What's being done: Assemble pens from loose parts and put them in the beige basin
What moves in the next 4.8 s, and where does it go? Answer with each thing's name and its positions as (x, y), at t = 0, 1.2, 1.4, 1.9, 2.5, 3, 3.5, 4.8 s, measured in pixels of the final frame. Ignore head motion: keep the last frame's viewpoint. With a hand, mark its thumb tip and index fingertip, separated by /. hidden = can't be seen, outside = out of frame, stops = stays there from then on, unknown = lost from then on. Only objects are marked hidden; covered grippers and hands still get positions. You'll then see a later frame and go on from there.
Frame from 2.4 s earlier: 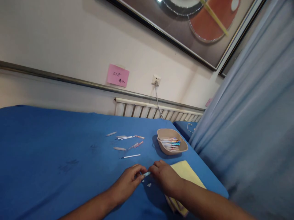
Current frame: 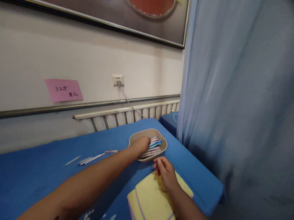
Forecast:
white pen refill: (91, 193) (91, 193) (91, 193) (91, 193) (91, 193) (91, 193) (91, 217) (94, 207)
translucent grey pen grip: (77, 186) (77, 186) (77, 186) (77, 186) (77, 186) (77, 186) (77, 186) (79, 219)
pink patterned pen barrel: (111, 152) (111, 152) (111, 152) hidden hidden (104, 191) (99, 195) (99, 195)
translucent grey pen grip: (72, 161) (72, 161) (72, 161) (70, 170) (76, 181) (78, 195) (74, 199) (74, 199)
left hand: (148, 147)/(149, 146) (75, 202)/(81, 196) (42, 218)/(51, 211) (66, 179)/(67, 171) (79, 195)/(87, 193) (77, 193)/(85, 183) outside/(60, 209) outside
right hand: (158, 159)/(154, 162) (154, 171)/(154, 172) (136, 184)/(137, 186) (97, 166)/(99, 160) (94, 188)/(91, 188) (113, 184)/(113, 183) (103, 216)/(101, 210) (101, 196)/(107, 198)

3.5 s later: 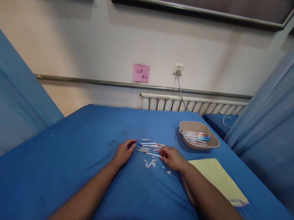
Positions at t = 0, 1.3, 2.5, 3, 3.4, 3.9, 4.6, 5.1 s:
white pen refill: (153, 155) (158, 150) (162, 145) (162, 145) (160, 146) (162, 145) (153, 155) (154, 156)
translucent grey pen grip: (143, 150) (145, 152) (146, 148) (146, 148) (146, 148) (146, 148) (147, 155) (149, 157)
left hand: (135, 145)/(137, 141) (143, 154)/(142, 153) (142, 150)/(141, 148) (142, 150)/(141, 148) (142, 150)/(141, 148) (142, 150)/(141, 149) (146, 155)/(146, 155) (148, 158)/(149, 158)
right hand: (161, 158)/(159, 154) (163, 146)/(164, 149) (167, 143)/(166, 145) (167, 143)/(166, 145) (166, 143)/(165, 146) (167, 142)/(166, 145) (157, 153)/(157, 162) (158, 152)/(159, 161)

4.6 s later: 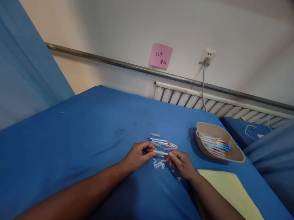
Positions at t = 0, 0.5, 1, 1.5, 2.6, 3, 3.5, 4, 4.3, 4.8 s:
white pen refill: (163, 153) (164, 154) (165, 148) (160, 136) (150, 129) (148, 127) (151, 128) (158, 135) (160, 140) (161, 145)
translucent grey pen grip: (157, 152) (158, 155) (158, 151) (155, 143) (145, 135) (144, 133) (145, 135) (150, 138) (152, 141) (154, 145)
pink patterned pen barrel: (170, 149) (170, 149) (170, 149) (170, 149) (170, 149) (170, 148) (168, 149) (175, 140) (173, 140) (173, 145)
pile of small white pen parts: (159, 164) (159, 164) (159, 164) (161, 162) (157, 156) stops
left hand: (156, 153)/(155, 152) (159, 157)/(159, 157) (158, 157)/(158, 156) (156, 149)/(154, 147) (146, 137)/(149, 136) (145, 136)/(149, 135) (147, 137)/(150, 135) (152, 141)/(153, 137) (153, 146)/(156, 140) (153, 149)/(158, 145)
right hand: (169, 154)/(167, 162) (170, 153)/(170, 163) (175, 160)/(177, 162) (169, 167)/(167, 164) (177, 144)/(176, 145) (173, 150)/(172, 147) (172, 153)/(173, 154) (179, 139)/(177, 141) (179, 139)/(177, 141) (173, 144)/(171, 145)

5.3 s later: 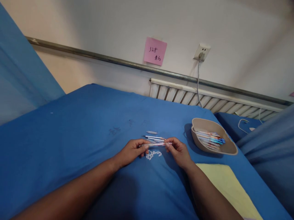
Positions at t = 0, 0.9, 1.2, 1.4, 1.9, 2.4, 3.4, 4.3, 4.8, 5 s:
translucent grey pen grip: (151, 145) (150, 143) (150, 144) (151, 144) (146, 142) (143, 147) hidden hidden hidden hidden
pink patterned pen barrel: (165, 144) (164, 144) (164, 145) (165, 145) (162, 143) (155, 149) hidden hidden hidden hidden
left hand: (150, 147)/(153, 146) (148, 145)/(146, 143) (148, 142)/(147, 145) (148, 143)/(147, 137) (148, 145)/(147, 141) (151, 150)/(151, 141) (149, 140)/(148, 139) (145, 138)/(145, 137) (147, 141)/(150, 140) (148, 144)/(151, 140)
right hand: (166, 144)/(165, 144) (164, 144)/(163, 145) (164, 144)/(164, 144) (164, 144)/(164, 145) (162, 143)/(163, 145) (155, 154)/(152, 151) (211, 136)/(208, 134) (165, 143)/(162, 141) (162, 140)/(160, 140) (162, 141)/(162, 141)

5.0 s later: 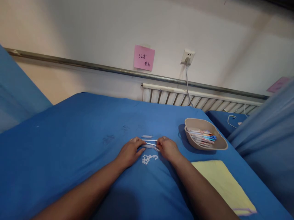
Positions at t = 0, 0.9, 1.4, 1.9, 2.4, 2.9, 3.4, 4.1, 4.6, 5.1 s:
white pen refill: (151, 144) (156, 136) (155, 139) (152, 145) (148, 149) (149, 152) (144, 139) (148, 144) (148, 149) hidden
translucent grey pen grip: (147, 147) (139, 140) (140, 141) (144, 146) (144, 149) (145, 155) (141, 143) (140, 146) (141, 150) (141, 150)
left hand: (144, 149)/(147, 145) (139, 142)/(141, 141) (139, 143)/(140, 141) (143, 147)/(145, 145) (144, 151)/(146, 147) (148, 157)/(150, 157) (144, 146)/(144, 145) (143, 148)/(146, 147) (146, 152)/(148, 151) (146, 153)/(147, 144)
right hand: (158, 144)/(158, 145) (162, 143)/(160, 144) (165, 140)/(163, 142) (160, 145)/(158, 147) (156, 148)/(155, 149) (158, 147)/(154, 147) (160, 152)/(158, 151) (164, 142)/(160, 142) (158, 149)/(154, 148) (156, 152)/(154, 150)

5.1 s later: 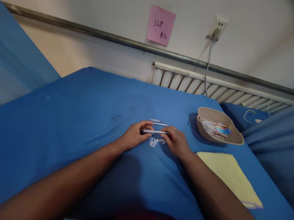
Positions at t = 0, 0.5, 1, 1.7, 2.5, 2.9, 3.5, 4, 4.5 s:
translucent grey pen grip: (148, 131) (153, 128) (150, 130) (151, 130) (154, 126) (162, 124) hidden hidden hidden
pink patterned pen barrel: (162, 133) (165, 130) (164, 131) (163, 132) (165, 127) (171, 126) hidden hidden hidden
left hand: (153, 135)/(154, 126) (151, 127)/(152, 126) (153, 131)/(151, 132) (150, 125)/(152, 130) (152, 127)/(150, 127) (153, 132)/(153, 124) (150, 124)/(149, 121) (148, 121)/(148, 118) (150, 124)/(149, 124)
right hand: (163, 135)/(161, 133) (165, 133)/(162, 131) (163, 134)/(160, 132) (162, 135)/(160, 133) (162, 129)/(160, 129) (167, 131)/(164, 127) (214, 123)/(211, 121) (170, 127)/(171, 123) (168, 128)/(167, 128)

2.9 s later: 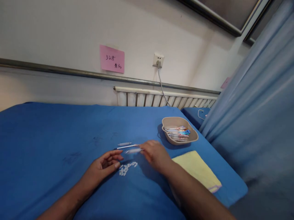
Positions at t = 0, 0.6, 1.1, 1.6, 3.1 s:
white pen refill: (125, 147) (125, 147) (125, 147) (128, 153) (125, 159)
pink patterned pen barrel: (143, 147) (143, 147) (142, 147) (141, 150) (137, 153)
left hand: (121, 165)/(122, 153) (118, 155)/(118, 152) (117, 152)/(118, 148) (121, 153)/(120, 154) (126, 156)/(127, 157)
right hand: (138, 156)/(134, 153) (180, 131)/(178, 130) (143, 149)/(144, 144) (142, 151)/(141, 151) (135, 151)/(137, 155)

